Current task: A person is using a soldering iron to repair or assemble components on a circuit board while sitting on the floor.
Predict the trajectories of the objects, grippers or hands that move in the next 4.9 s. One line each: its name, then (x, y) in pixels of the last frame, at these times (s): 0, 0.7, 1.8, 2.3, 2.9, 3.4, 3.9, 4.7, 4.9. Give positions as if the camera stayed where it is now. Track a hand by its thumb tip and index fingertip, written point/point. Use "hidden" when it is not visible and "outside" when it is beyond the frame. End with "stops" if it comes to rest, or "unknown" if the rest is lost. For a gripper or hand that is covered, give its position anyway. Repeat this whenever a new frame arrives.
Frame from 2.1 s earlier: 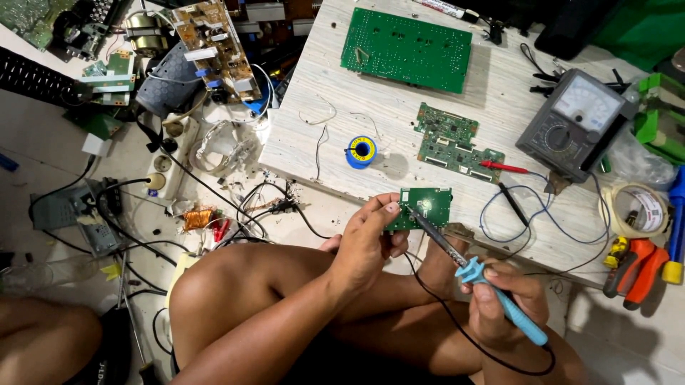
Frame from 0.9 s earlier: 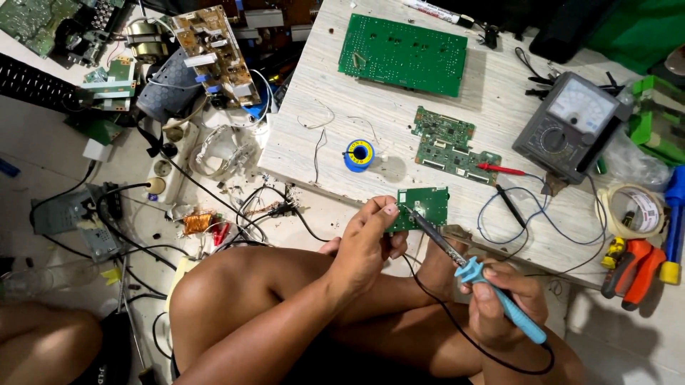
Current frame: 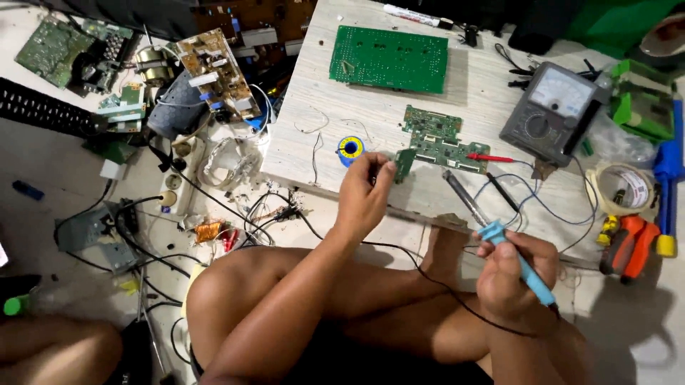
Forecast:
small green circuit board: (404, 164) (384, 157) (469, 255) (454, 236) (439, 224) (440, 224) (440, 224) (431, 217) (427, 212)
light blue soldering iron: (493, 232) (502, 252) (543, 243) (542, 252) (507, 286) (499, 284) (497, 283) (566, 294) (536, 254)
left hand: (390, 163)/(391, 164) (366, 158)/(370, 156) (426, 236)/(431, 232) (420, 230)/(428, 226) (407, 219)/(416, 211) (406, 218)/(416, 210) (406, 218)/(416, 212) (399, 211)/(407, 207) (394, 209)/(401, 203)
right hand: (505, 245)/(510, 237) (513, 264)/(522, 261) (500, 255)/(531, 250) (542, 283)/(550, 265) (521, 301)/(534, 294) (511, 295)/(523, 291) (506, 291)/(521, 291) (576, 315)/(587, 309) (550, 267)/(557, 265)

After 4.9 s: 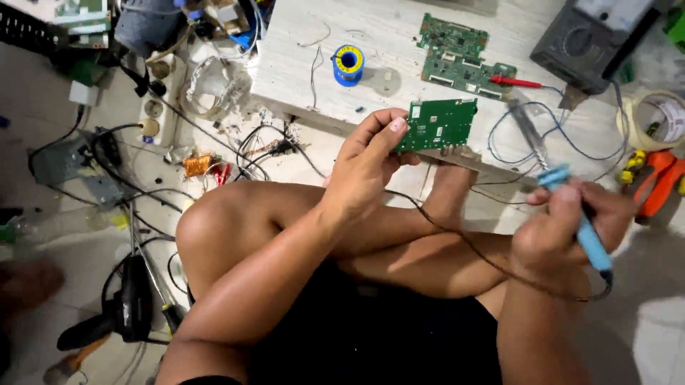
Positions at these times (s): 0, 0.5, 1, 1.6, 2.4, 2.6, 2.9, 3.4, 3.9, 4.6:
small green circuit board: (439, 124) (485, 188) (441, 141) (426, 116) stops
light blue soldering iron: (555, 179) (576, 161) (557, 145) (572, 151) (559, 151) (540, 147) (508, 149) (494, 161) (512, 145) (469, 153)
blue and yellow solder spool: (347, 65) (347, 65) (347, 65) (347, 65) (383, 67) (421, 139) (437, 166) (437, 172) (378, 116) (374, 100)
left hand: (399, 124)/(408, 120) (458, 207)/(466, 186) (413, 134)/(416, 133) (412, 139)/(403, 118) (386, 82)/(370, 49) (427, 153)/(418, 113) (442, 183)/(435, 141) (438, 178)/(443, 151) (402, 126)/(388, 96) (393, 102)/(373, 76)
right hand: (570, 192)/(577, 191) (538, 189)/(575, 183) (525, 167)/(552, 158) (543, 174)/(561, 164) (522, 173)/(546, 168) (495, 172)/(525, 161) (469, 174)/(499, 161) (457, 175)/(490, 175) (485, 168)/(510, 163) (480, 158)/(486, 155)

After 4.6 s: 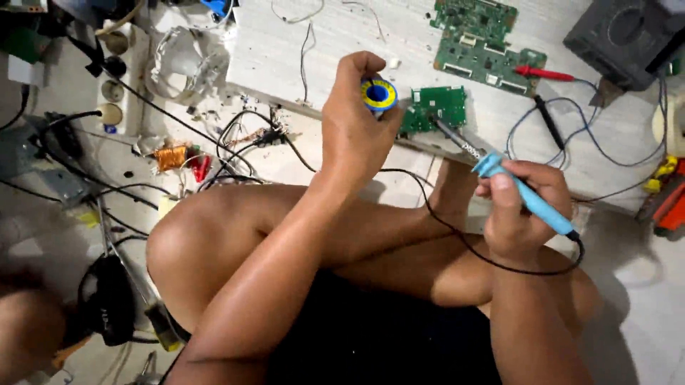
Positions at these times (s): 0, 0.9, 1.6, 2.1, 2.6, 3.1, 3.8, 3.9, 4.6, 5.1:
light blue soldering iron: (490, 165) (476, 161) stops
blue and yellow solder spool: (378, 96) (384, 101) (389, 101) stops
left hand: (402, 101)/(378, 68) (397, 113)/(385, 72) (395, 115)/(388, 73) (398, 115)/(390, 70) (399, 118)/(392, 71) (398, 113)/(388, 66) stops
right hand: (504, 173)/(510, 167) (488, 171)/(494, 163) (488, 169)/(495, 162) (490, 168)/(495, 160) stops

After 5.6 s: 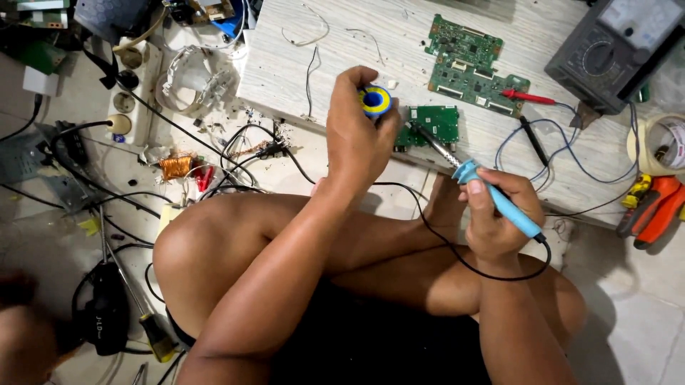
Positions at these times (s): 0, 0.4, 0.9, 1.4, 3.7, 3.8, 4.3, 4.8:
small green circuit board: (431, 125) (431, 125) (431, 125) (431, 125) (478, 159) (487, 177) (465, 185) (457, 188)
light blue soldering iron: (467, 172) (466, 172) (479, 177) (513, 244) (537, 158) (553, 183) (534, 187) (522, 193)
left hand: (393, 106)/(372, 78) (387, 100)/(368, 70) (396, 107)/(375, 65) (327, 83)/(311, 63) (425, 198)/(434, 170) (439, 202)/(439, 167) (427, 167)/(436, 158) (438, 186)/(444, 174)
right hand: (478, 180)/(483, 175) (477, 181)/(482, 175) (490, 188)/(494, 180) (519, 253)/(526, 241) (484, 187)/(516, 169) (488, 202)/(534, 198) (473, 220)/(514, 214) (467, 224)/(503, 221)

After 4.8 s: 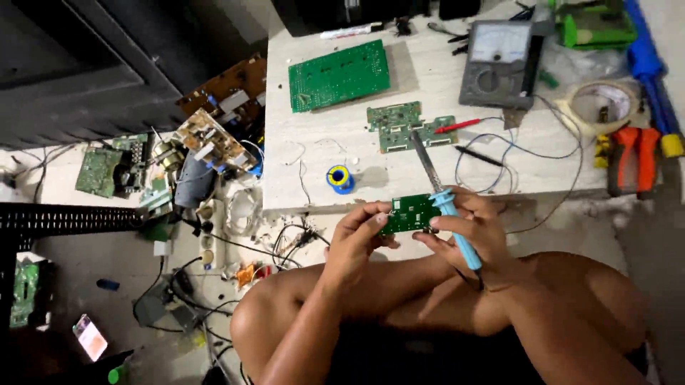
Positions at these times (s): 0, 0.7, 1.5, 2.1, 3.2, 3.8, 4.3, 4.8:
small green circuit board: (410, 214) (363, 187) (403, 197) stops
light blue soldering iron: (443, 199) (460, 208) (455, 218) (459, 228) stops
left hand: (383, 217)/(389, 208) (337, 201)/(342, 192) (369, 200)/(378, 195) (365, 205)/(376, 200) stops
right hand: (423, 236)/(433, 223) (461, 233)/(460, 224) (461, 215)/(470, 215) (467, 232)/(478, 228) stops

